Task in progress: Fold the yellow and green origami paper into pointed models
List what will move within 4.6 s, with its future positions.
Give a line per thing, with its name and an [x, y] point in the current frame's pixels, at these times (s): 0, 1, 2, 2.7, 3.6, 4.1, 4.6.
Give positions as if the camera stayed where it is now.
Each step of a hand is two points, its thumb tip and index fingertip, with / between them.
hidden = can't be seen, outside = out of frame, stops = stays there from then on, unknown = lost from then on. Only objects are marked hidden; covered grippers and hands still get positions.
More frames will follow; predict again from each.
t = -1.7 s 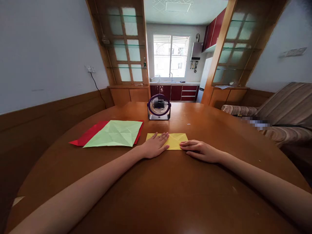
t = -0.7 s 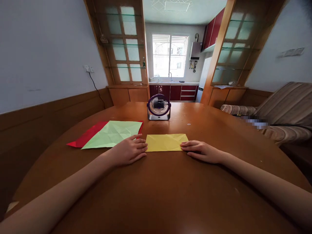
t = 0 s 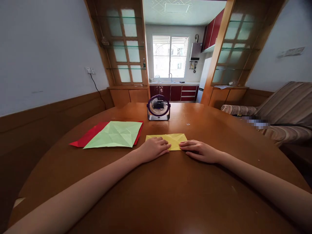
left hand: [169, 152]/[170, 148] [169, 152]/[169, 154] [172, 151]/[175, 145] [170, 151]/[176, 145] [175, 159]/[178, 146] [176, 163]/[179, 149] [175, 146]/[177, 146]
right hand: [187, 154]/[179, 150] [190, 157]/[177, 153] [187, 144]/[182, 141] [184, 143]/[179, 142] [184, 143]/[179, 143] [184, 143]/[179, 143] [184, 149]/[178, 150]

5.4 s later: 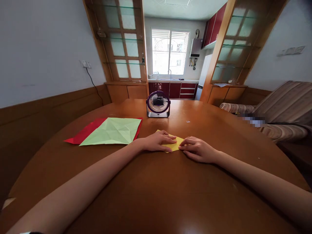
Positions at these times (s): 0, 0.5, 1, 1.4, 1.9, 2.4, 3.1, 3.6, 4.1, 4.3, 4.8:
left hand: [173, 152]/[179, 143] [172, 151]/[176, 138] [170, 146]/[171, 148] [168, 154]/[172, 154] [171, 150]/[170, 155] [172, 147]/[167, 152] [172, 148]/[168, 151] [172, 149]/[170, 148] [174, 147]/[174, 152] [173, 147]/[174, 151] [173, 147]/[172, 152]
right hand: [186, 152]/[177, 151] [184, 151]/[175, 145] [186, 151]/[180, 148] [188, 155]/[179, 154] [184, 146]/[185, 151] [181, 141]/[185, 145] [180, 141]/[177, 140] stops

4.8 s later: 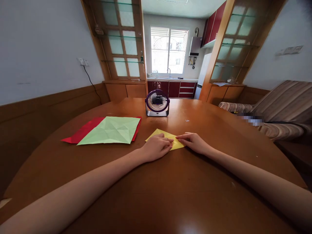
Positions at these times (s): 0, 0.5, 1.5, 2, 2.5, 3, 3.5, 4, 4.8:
left hand: [172, 146]/[171, 151] [172, 146]/[171, 149] [166, 145]/[173, 148] [167, 144]/[174, 150] [164, 144]/[175, 149] [164, 146]/[174, 149] [171, 149]/[171, 151] stops
right hand: [179, 139]/[175, 139] [179, 139]/[175, 139] [180, 152]/[172, 150] [180, 154]/[168, 151] [178, 154]/[165, 152] [179, 157]/[166, 156] [184, 152]/[174, 150] [180, 154]/[172, 151] [180, 154]/[174, 152]

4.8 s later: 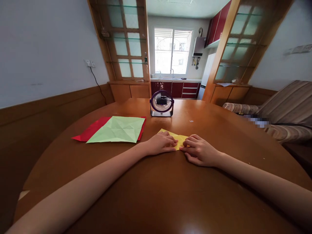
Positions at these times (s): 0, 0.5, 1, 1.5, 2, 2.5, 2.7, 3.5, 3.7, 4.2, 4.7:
right hand: [186, 154]/[179, 152] [187, 152]/[181, 152] [188, 151]/[183, 152] [189, 151]/[184, 152] [193, 149]/[190, 152] [203, 146]/[202, 150] [205, 144]/[203, 148] [190, 154]/[180, 149] [190, 154]/[180, 149] [189, 155]/[178, 150] [192, 154]/[183, 150]

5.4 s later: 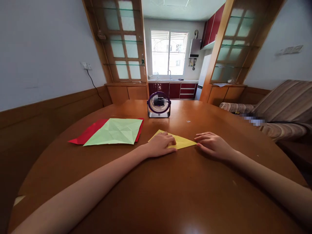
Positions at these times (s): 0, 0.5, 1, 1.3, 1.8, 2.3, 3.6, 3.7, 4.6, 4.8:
yellow origami paper: [173, 141] [178, 144] [171, 151] [170, 152] [171, 151] [172, 151] [169, 149] stops
left hand: [177, 150]/[175, 145] [171, 146]/[170, 150] [159, 145]/[162, 150] [161, 152]/[164, 151] [166, 158]/[164, 153] [167, 160]/[171, 150] [166, 151]/[168, 148] [166, 151]/[166, 149] [166, 151]/[171, 142] [165, 151]/[170, 142]
right hand: [198, 146]/[195, 146] [200, 138]/[195, 141] [179, 139]/[180, 139] [171, 144]/[172, 139] [171, 144]/[175, 141] [177, 146]/[179, 143] [179, 148]/[170, 144] [179, 150]/[170, 145] [180, 156]/[171, 152] [179, 156]/[172, 153]

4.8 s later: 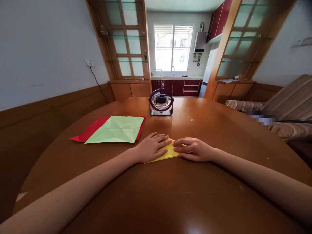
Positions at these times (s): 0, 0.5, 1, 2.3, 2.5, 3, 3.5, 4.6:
left hand: [167, 151]/[172, 141] [168, 152]/[174, 143] [167, 158]/[175, 146] [168, 155]/[173, 150] [168, 154]/[172, 151] [168, 154]/[173, 152] [169, 153]/[173, 151] [168, 148]/[174, 147]
right hand: [181, 156]/[173, 153] [182, 156]/[173, 153] [183, 160]/[175, 159] [179, 152]/[170, 144] [178, 152]/[168, 143] [187, 151]/[177, 149] [205, 156]/[195, 154] [194, 150]/[188, 150]

